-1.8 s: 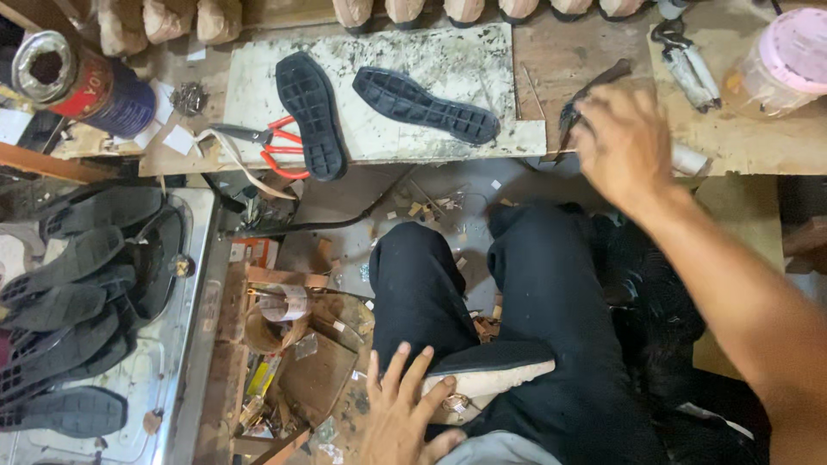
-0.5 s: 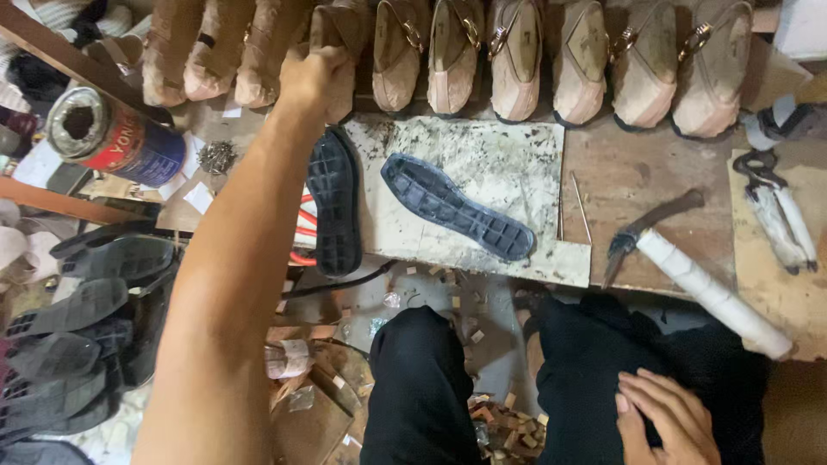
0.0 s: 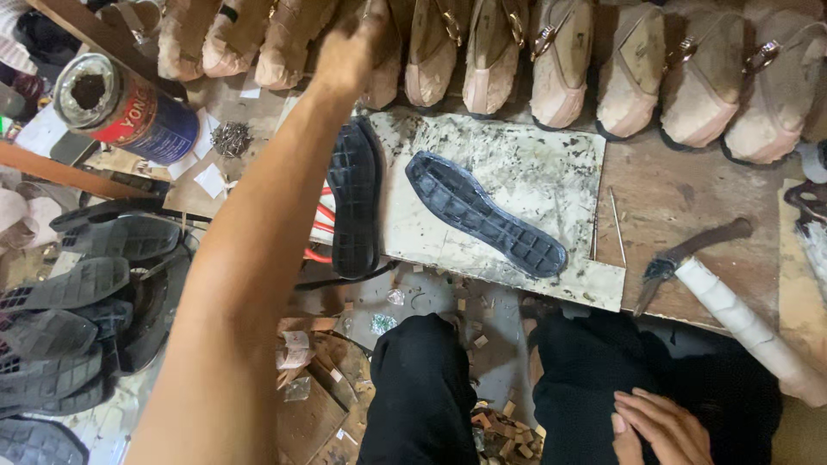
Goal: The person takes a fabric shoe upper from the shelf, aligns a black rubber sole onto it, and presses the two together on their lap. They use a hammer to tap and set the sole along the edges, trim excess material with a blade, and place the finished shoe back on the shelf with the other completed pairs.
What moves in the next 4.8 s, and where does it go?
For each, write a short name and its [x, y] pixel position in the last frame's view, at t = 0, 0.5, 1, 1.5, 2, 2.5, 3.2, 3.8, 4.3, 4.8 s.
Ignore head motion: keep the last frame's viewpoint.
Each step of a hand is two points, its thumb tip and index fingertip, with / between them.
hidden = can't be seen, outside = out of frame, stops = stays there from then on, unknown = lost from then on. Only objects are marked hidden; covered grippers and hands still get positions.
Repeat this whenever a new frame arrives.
beige fabric shoe upper on a last with black strap: [288, 44] [292, 36] [290, 91] outside outside outside [422, 426] [459, 445] outside outside
metal pincers with white wrapped handles: [813, 230] [813, 230] [813, 230] [813, 230] [813, 230] [813, 230] [789, 190] [610, 442] outside outside
left hand: outside [303, 57]/[262, 12] [220, 198]/[243, 180] outside outside outside/[430, 464] outside/[377, 433] outside/[421, 457] outside outside
right hand: [623, 417]/[622, 408] [621, 422]/[624, 413] [613, 419]/[620, 403] outside outside outside [805, 257]/[815, 241] outside outside outside

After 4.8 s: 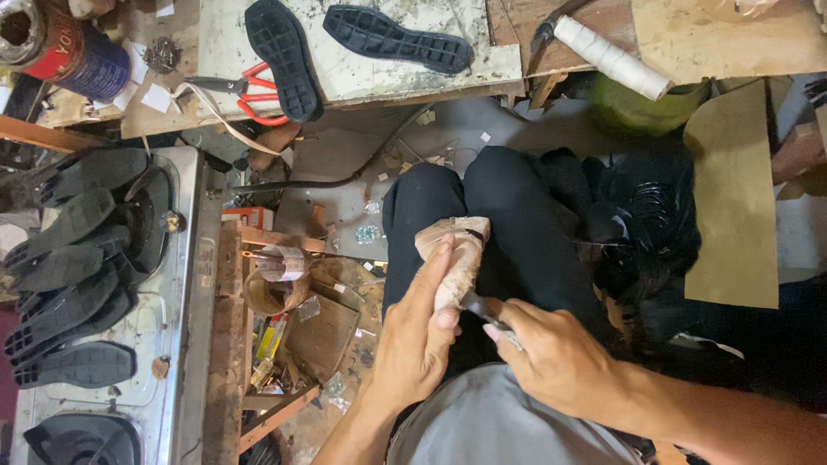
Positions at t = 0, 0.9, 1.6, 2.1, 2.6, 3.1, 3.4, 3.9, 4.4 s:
metal pincers with white wrapped handles: [498, 323] [498, 324] [484, 354] [491, 343] [484, 341] [493, 343] [478, 338] [472, 330] [458, 308]
left hand: [452, 310]/[445, 245] [443, 312]/[440, 272] [420, 312]/[418, 272] [432, 314]/[429, 274] [429, 307]/[426, 265] [433, 317]/[429, 278] [424, 305]/[421, 270] [398, 294]/[385, 253] [390, 289]/[382, 247]
right hand: [492, 333]/[484, 314] [493, 343]/[467, 307] [484, 365]/[474, 367] [477, 353]/[472, 340] [480, 355]/[482, 346] [488, 355]/[491, 351] [473, 347]/[485, 347] [454, 330]/[456, 324] [450, 316]/[452, 311]

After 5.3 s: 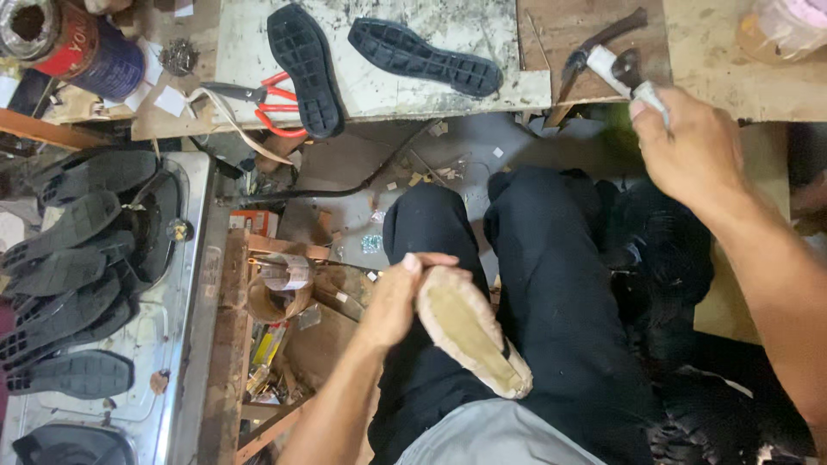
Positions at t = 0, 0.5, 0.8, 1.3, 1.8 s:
beige fabric shoe upper on a last with black strap: [470, 331] [486, 320] [499, 319] [501, 324] [501, 315]
metal pincers with white wrapped handles: [643, 90] [519, 298] [561, 372] [539, 300] [598, 211]
left hand: [413, 253]/[456, 260] [430, 245]/[481, 247] [439, 254]/[505, 247] [449, 248]/[505, 247] [478, 256]/[498, 227]
right hand: [631, 114]/[638, 114] [530, 320]/[538, 320] [535, 336]/[532, 311] [540, 313]/[550, 305] [606, 239]/[607, 236]

